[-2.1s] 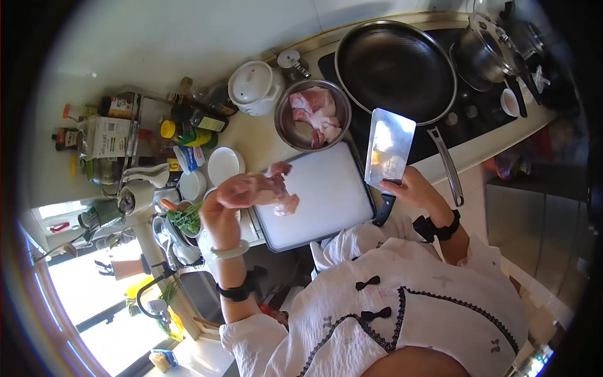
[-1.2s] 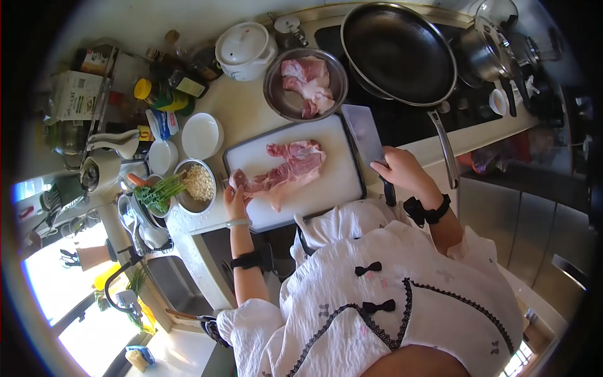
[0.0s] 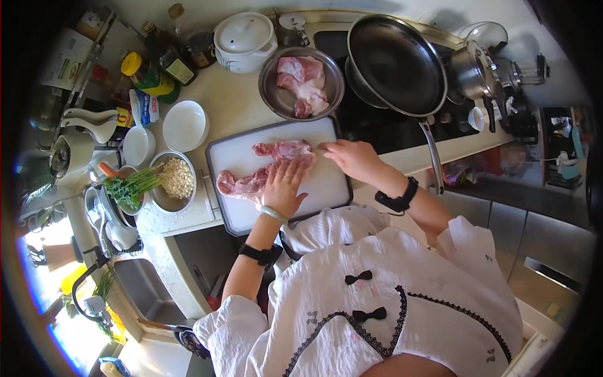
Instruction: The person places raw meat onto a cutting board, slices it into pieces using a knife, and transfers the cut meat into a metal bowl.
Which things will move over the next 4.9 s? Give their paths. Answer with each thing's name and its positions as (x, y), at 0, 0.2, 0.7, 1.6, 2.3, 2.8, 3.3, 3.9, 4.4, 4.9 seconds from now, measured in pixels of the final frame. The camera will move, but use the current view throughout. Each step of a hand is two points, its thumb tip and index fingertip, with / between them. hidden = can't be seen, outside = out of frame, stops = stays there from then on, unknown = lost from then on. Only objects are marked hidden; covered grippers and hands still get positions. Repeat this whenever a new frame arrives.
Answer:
steel cleaver: (309, 149) (288, 158) (267, 163) (306, 157) (351, 148) (342, 147) (339, 153) (304, 155) (272, 136) (267, 134)
long strip of raw pork: (268, 174) (262, 178) (259, 182) (261, 181) (282, 173) (282, 173) (292, 164) (286, 157) (243, 186) (247, 185)
small piece of raw pork: hidden hidden hidden (280, 147) (283, 142) (247, 141) stops
left hand: (299, 186)/(301, 168) (296, 185)/(300, 164) (299, 186)/(303, 167) (296, 186)/(300, 170) (274, 145)/(272, 135) (277, 173)/(275, 147) (298, 175)/(293, 153) (294, 167)/(289, 149) (290, 163)/(283, 148) (292, 163)/(288, 150)
right hand: (328, 156)/(325, 147) (317, 159)/(314, 152) (295, 161)/(291, 151) (337, 156)/(334, 150) (370, 167)/(375, 159) (360, 170)/(365, 160) (357, 175)/(362, 164) (324, 179)/(322, 167) (292, 156)/(292, 148) (291, 156)/(293, 150)

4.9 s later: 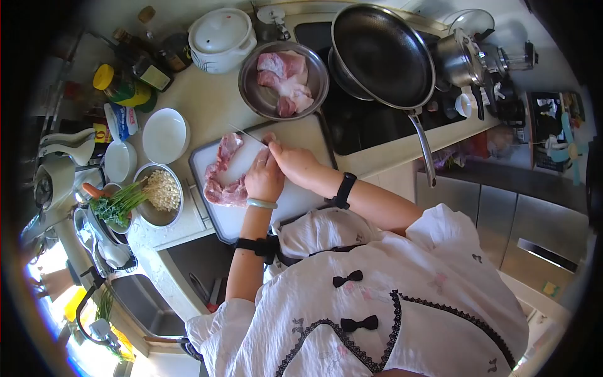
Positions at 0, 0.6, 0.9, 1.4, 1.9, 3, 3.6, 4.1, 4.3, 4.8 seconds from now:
steel cleaver: (252, 138) (282, 141) (279, 155) (255, 140) (250, 140) (264, 159) (254, 144) (259, 148) (286, 145) (310, 128)
left hand: (280, 165)/(274, 151) (279, 170)/(272, 155) (279, 172)/(271, 158) (276, 168)/(268, 154) (278, 168)/(269, 155) (274, 174)/(264, 161) (275, 171)/(267, 161) (277, 182)/(270, 165) (274, 180)/(264, 161) (275, 184)/(264, 163)
right hand: (279, 158)/(280, 152) (307, 160)/(302, 148) (313, 178)/(308, 165) (281, 164)/(278, 153) (275, 162)/(271, 150) (282, 172)/(275, 158) (275, 165)/(271, 154) (283, 166)/(279, 155) (311, 165)/(309, 149) (331, 156)/(332, 142)

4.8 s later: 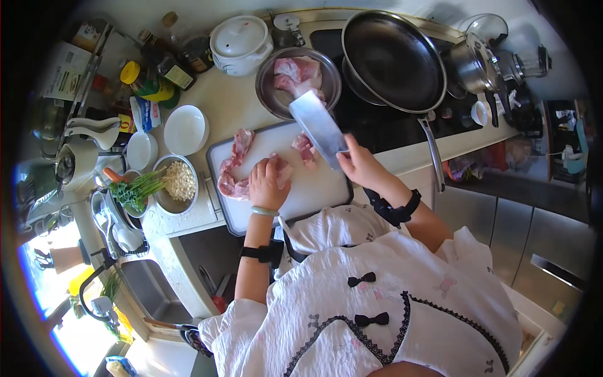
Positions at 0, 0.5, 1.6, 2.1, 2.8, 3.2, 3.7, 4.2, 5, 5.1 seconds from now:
steel cleaver: (318, 128) (309, 151) (281, 164) (276, 155) (334, 140) (314, 145) (298, 167) (289, 159) (276, 139) (278, 139)
left hand: (285, 181)/(275, 160) (283, 180)/(274, 163) (285, 177)/(280, 164) (285, 176)/(279, 162) (280, 186)/(278, 162) (292, 178)/(286, 153) (292, 175)/(287, 161) (293, 174)/(286, 160) stops
right hand: (338, 155)/(340, 142) (332, 177)/(329, 162) (304, 192)/(304, 184) (292, 174)/(290, 174) (345, 157)/(342, 154) (327, 170)/(330, 161) (322, 201)/(322, 189) (305, 187)/(305, 176) (285, 159)/(285, 143) (289, 158)/(287, 146)

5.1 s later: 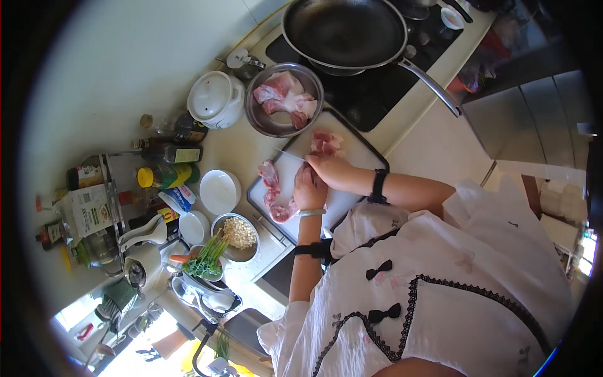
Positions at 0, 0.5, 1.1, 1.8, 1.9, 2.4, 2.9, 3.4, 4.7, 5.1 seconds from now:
steel cleaver: (294, 156) (288, 156) (321, 147) (290, 165) (292, 164) (284, 161) (282, 158) (306, 160) (308, 165) (321, 177)
long strip of raw pork: (286, 211) (286, 211) (287, 210) (288, 210) (289, 209) (288, 210) (289, 209) (288, 210) (304, 184) (288, 210)
left hand: (322, 174)/(310, 165) (321, 175)/(310, 166) (322, 182)/(312, 174) (320, 177)/(308, 171) (321, 177)/(310, 171) (318, 177)/(310, 170) (319, 177)/(309, 170) (322, 181)/(310, 174) (317, 187)/(299, 178) (316, 185)/(305, 176)
right hand: (312, 166)/(305, 157) (303, 166)/(304, 162) (347, 160)/(345, 148) (313, 174)/(306, 165) (316, 176)/(309, 167) (310, 172)/(306, 163) (307, 168)/(303, 161) (335, 171)/(326, 155) (343, 179)/(332, 164) (353, 192)/(342, 181)

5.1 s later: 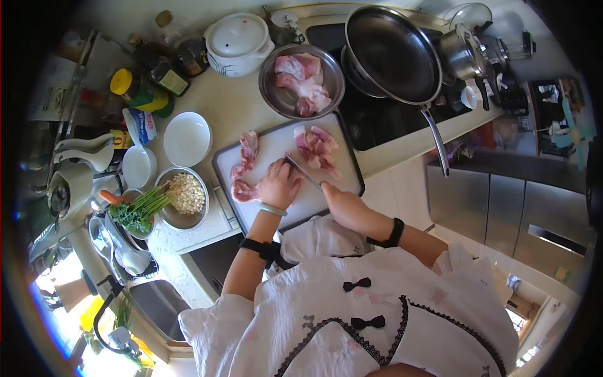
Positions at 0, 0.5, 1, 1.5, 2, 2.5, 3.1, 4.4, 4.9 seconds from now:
steel cleaver: (305, 172) (302, 168) (295, 162) (294, 121) (302, 172) (305, 151) (299, 173) (309, 156) (291, 167)
long strip of raw pork: (256, 191) (253, 192) (252, 192) (286, 178) (255, 191) (260, 189) (282, 179) (257, 189) (281, 177)
left hand: (296, 178)/(290, 165) (295, 179)/(291, 170) (295, 176)/(291, 169) (290, 177)/(287, 170) (296, 182)/(290, 170) (297, 178)/(292, 163) (295, 182)/(286, 168) (288, 174)/(283, 167) (291, 184)/(277, 166)
right hand: (331, 200)/(325, 186) (321, 196)/(321, 187) (306, 175)/(303, 173) (312, 148)/(315, 132) (322, 193)/(318, 181) (331, 172)/(326, 157) (328, 199)/(320, 182) (333, 179)/(331, 169) (322, 194)/(315, 177)

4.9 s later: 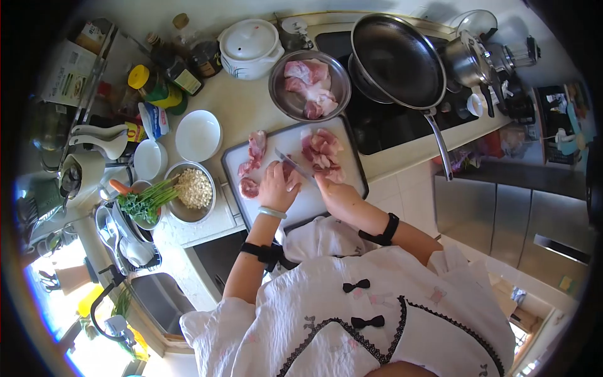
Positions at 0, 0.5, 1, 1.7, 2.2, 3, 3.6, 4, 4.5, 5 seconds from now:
steel cleaver: (296, 166) (274, 143) (277, 143) (298, 166) (301, 170) (315, 152) (287, 149) (306, 166) stops
long strip of raw pork: (286, 176) (289, 176) (289, 173) (288, 175) (272, 167) (299, 170) (296, 167) (297, 172) stops
left hand: (296, 183)/(283, 165) (295, 178)/(289, 166) (295, 178)/(291, 168) (294, 176)/(288, 168) (286, 170)/(276, 162) (303, 183)/(287, 160) (301, 176)/(300, 168) stops
right hand: (325, 193)/(319, 177) (298, 172)/(295, 161) (301, 173)/(299, 161) (312, 185)/(310, 175) (317, 185)/(314, 176) (339, 181)/(337, 167) (309, 174)/(310, 167) (325, 190)/(326, 183) (324, 189)/(325, 181) (324, 189)/(322, 178)

